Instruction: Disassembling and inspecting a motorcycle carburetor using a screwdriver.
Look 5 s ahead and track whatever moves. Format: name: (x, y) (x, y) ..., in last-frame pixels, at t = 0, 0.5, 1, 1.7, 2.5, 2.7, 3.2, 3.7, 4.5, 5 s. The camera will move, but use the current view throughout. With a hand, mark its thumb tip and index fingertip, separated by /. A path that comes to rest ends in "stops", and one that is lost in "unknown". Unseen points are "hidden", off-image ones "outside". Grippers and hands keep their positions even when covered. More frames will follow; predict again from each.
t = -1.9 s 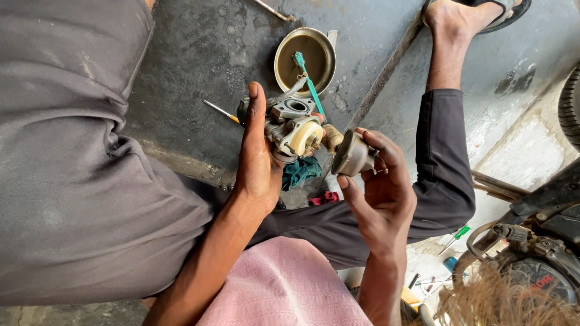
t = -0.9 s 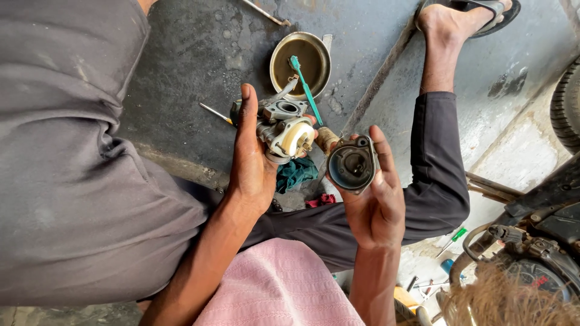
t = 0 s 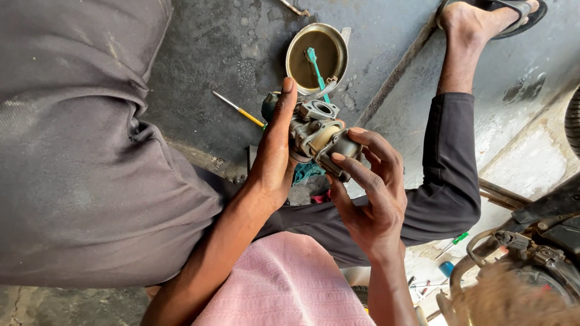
carburetor body: (308, 125) (309, 124) (307, 123) (304, 121) (301, 118) (309, 120) (324, 129) (332, 134) (332, 136) (326, 134)
carburetor float bowl: (341, 151) (343, 151) (341, 151) (342, 145) (339, 147) (343, 154) (355, 159) (359, 166) (359, 166) (353, 165)
left hand: (283, 87)/(323, 102) (288, 89)/(320, 101) (292, 89)/(313, 103) (308, 99)/(304, 98) (330, 121)/(316, 101) (339, 140)/(329, 106) (345, 168)/(335, 109) (346, 179)/(341, 116) (345, 182)/(338, 118) (325, 158)/(325, 116)
right hand: (327, 178)/(338, 155) (328, 174)/(340, 154) (328, 169)/(341, 152) (324, 169)/(343, 156) (319, 168)/(337, 157) (321, 168)/(361, 148) (327, 175)/(389, 161) (327, 182)/(409, 163) (332, 180)/(408, 156) (333, 183)/(403, 143)

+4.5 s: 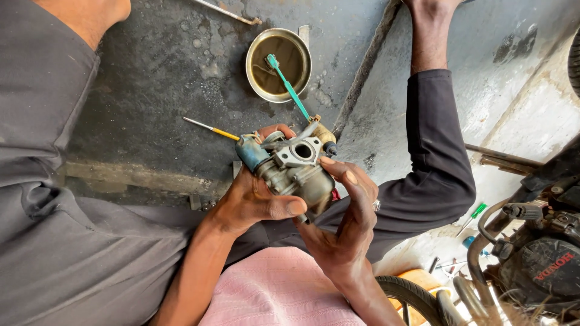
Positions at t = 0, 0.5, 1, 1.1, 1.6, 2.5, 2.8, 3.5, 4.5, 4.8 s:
carburetor body: (281, 158) (280, 154) (281, 152) (282, 152) (285, 153) (246, 138) (245, 133) (267, 148) (270, 156) (273, 154)
carburetor float bowl: (314, 186) (311, 183) (309, 180) (311, 180) (313, 180) (273, 163) (274, 160) (299, 180) (307, 189) (311, 185)
left hand: (297, 208)/(290, 134) (276, 184)/(282, 131) (265, 162)/(300, 154) (266, 161)/(300, 154) (269, 164)/(304, 153) (217, 155)/(283, 133) (215, 155)/(282, 135) (253, 170)/(291, 150) (277, 181)/(301, 164) (282, 177)/(298, 161)
right hand: (294, 201)/(349, 174) (296, 204)/(344, 159) (293, 201)/(340, 147) (294, 202)/(341, 147) (297, 204)/(345, 149) (343, 115)/(345, 104) (291, 131)/(290, 123) (291, 136)/(290, 138) (299, 191)/(299, 172) (299, 188)/(307, 176)

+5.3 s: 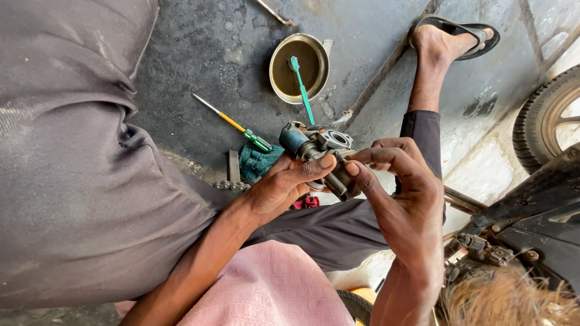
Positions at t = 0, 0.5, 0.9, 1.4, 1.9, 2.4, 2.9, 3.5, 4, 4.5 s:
carburetor body: (313, 145) (311, 144) (313, 143) (305, 127) (291, 113) (294, 114) (308, 117) stops
carburetor float bowl: (343, 179) (341, 174) (342, 174) (337, 154) (322, 143) (321, 143) (331, 145) stops
small metal screw: (344, 158) (343, 154) (345, 155) (327, 138) (301, 125) (300, 124) (312, 126) stops
left hand: (325, 161)/(335, 150) (321, 152)/(332, 153) (325, 154)/(335, 151) (301, 135)/(329, 132) (276, 121)/(319, 114) (275, 116)/(322, 117) (291, 119)/(339, 126) stops
right hand: (351, 168)/(357, 157) (350, 163)/(354, 155) (352, 162)/(355, 156) (415, 139)/(406, 130) (316, 124)/(316, 119) (331, 137)/(332, 127) (341, 179)/(352, 168) (344, 169)/(353, 160) (342, 172)/(354, 164) (385, 179)/(390, 172)

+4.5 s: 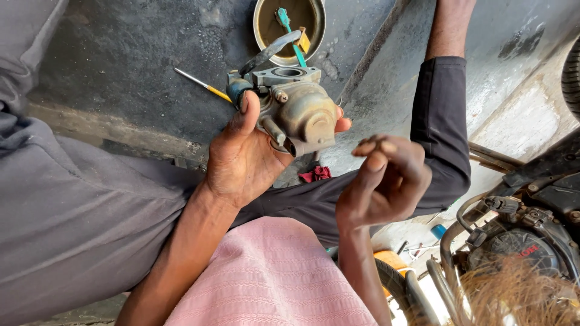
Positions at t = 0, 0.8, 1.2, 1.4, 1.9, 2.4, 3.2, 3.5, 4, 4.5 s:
carburetor body: (268, 86) (276, 89) (264, 94) (261, 92) (250, 84) (236, 87) (218, 80) (216, 79) (220, 80) (212, 82)
carburetor float bowl: (308, 118) (320, 126) (309, 128) (311, 128) (297, 103) (277, 88) (257, 84) (254, 81) (257, 82) (249, 80)
green screwdriver handle: hidden hidden hidden hidden (310, 155) (252, 173) (253, 172) (250, 171) (250, 169) (249, 163)
yellow-sleeved screwdriver shaft: (204, 84) (204, 84) (214, 47) (287, 25) (418, 167) (262, 277) (297, 266) (301, 263) (299, 265) (308, 256)
small metal screw: (282, 96) (299, 107) (293, 111) (292, 110) (275, 88) hidden hidden hidden hidden hidden
left hand: (242, 92)/(317, 94) (265, 107)/(313, 85) (263, 119)/(301, 93) (259, 116)/(293, 83) (252, 99)/(283, 77) (225, 74)/(274, 80) (206, 61)/(261, 76) (205, 62)/(255, 76) (209, 62)/(252, 75) (203, 63)/(240, 73)
right hand: (381, 154)/(388, 146) (289, 102)/(296, 80) (298, 91)/(304, 73) (314, 92)/(318, 74) (357, 159)/(368, 149) (242, 232)/(257, 228) (256, 218)/(276, 217) (263, 216)/(281, 213) (262, 213)/(281, 212) (267, 212)/(287, 211)

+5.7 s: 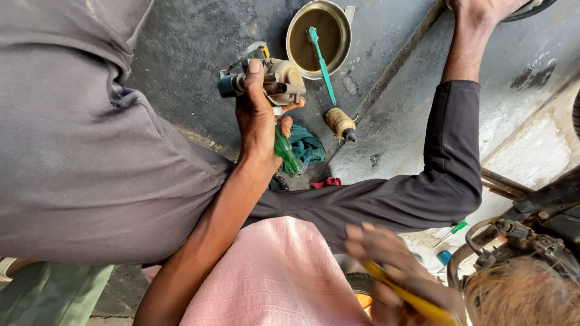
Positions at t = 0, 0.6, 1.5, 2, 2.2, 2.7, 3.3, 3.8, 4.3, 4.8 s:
carburetor float bowl: (286, 81) (285, 83) (287, 81) (286, 81) (294, 86) (299, 87) (298, 84) (297, 90) (294, 84) (302, 89)
yellow-sleeved screwdriver shaft: (412, 297) (383, 238) (358, 246) (350, 243) (338, 245) (333, 239) (335, 226) (333, 224) (328, 224) (333, 227)
left hand: (253, 63)/(277, 75) (251, 65)/(277, 76) (252, 62)/(276, 74) (255, 60)/(275, 77) (265, 65)/(283, 78) (275, 68)/(287, 82) (276, 67)/(285, 88) (279, 67)/(282, 86) (271, 62)/(285, 81) (276, 65)/(291, 83)
right hand: (372, 278)/(385, 267) (383, 251)/(365, 233) (363, 268)/(352, 249) (341, 237)/(333, 227) (325, 217)/(315, 212) (322, 222)/(309, 211) (353, 231)/(343, 217) (334, 233)/(321, 223) (345, 220)/(337, 204) (320, 206)/(313, 174)

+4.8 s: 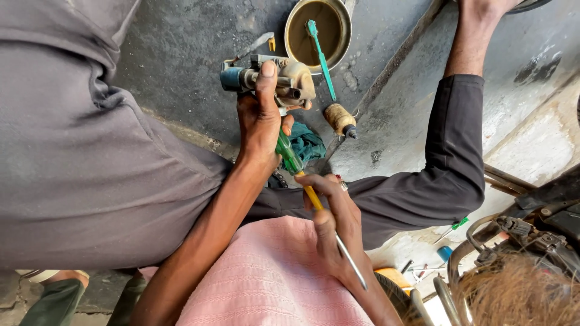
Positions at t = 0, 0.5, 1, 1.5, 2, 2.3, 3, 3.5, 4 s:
carburetor body: (258, 80) (272, 79) (289, 86) (298, 94) (300, 95) (300, 95) (303, 99) (298, 93) (300, 93)
carburetor float bowl: (298, 85) (312, 91) (329, 114) (335, 124) (337, 125) (337, 126) (339, 129) (333, 125) (334, 124)
green screwdriver handle: (288, 153) (362, 191) (434, 255) (450, 253) (450, 251) (454, 250) (463, 242) (439, 233) (441, 235)
yellow-sleeved screwdriver shaft: (329, 228) (481, 195) (382, 174) (383, 175) (383, 174) (385, 173) (391, 171) (383, 166) (383, 166)
small metal screw: hidden (298, 74) (321, 101) (329, 112) (333, 115) (336, 117) (337, 120) (337, 116) (337, 115)
left hand: (270, 61)/(287, 79) (281, 78)/(301, 78) (309, 109)/(312, 85) (318, 122)/(303, 67) (320, 122)/(304, 66) (326, 128)/(306, 68) (326, 140)/(313, 74) (318, 104)/(307, 69) (317, 103)/(309, 70)
right hand: (316, 208)/(310, 174) (411, 192)/(391, 170) (411, 249)/(420, 208) (421, 244)/(430, 214) (421, 242)/(431, 212) (426, 245)/(441, 214) (435, 231)/(459, 216) (416, 225)/(434, 215) (418, 225)/(443, 209)

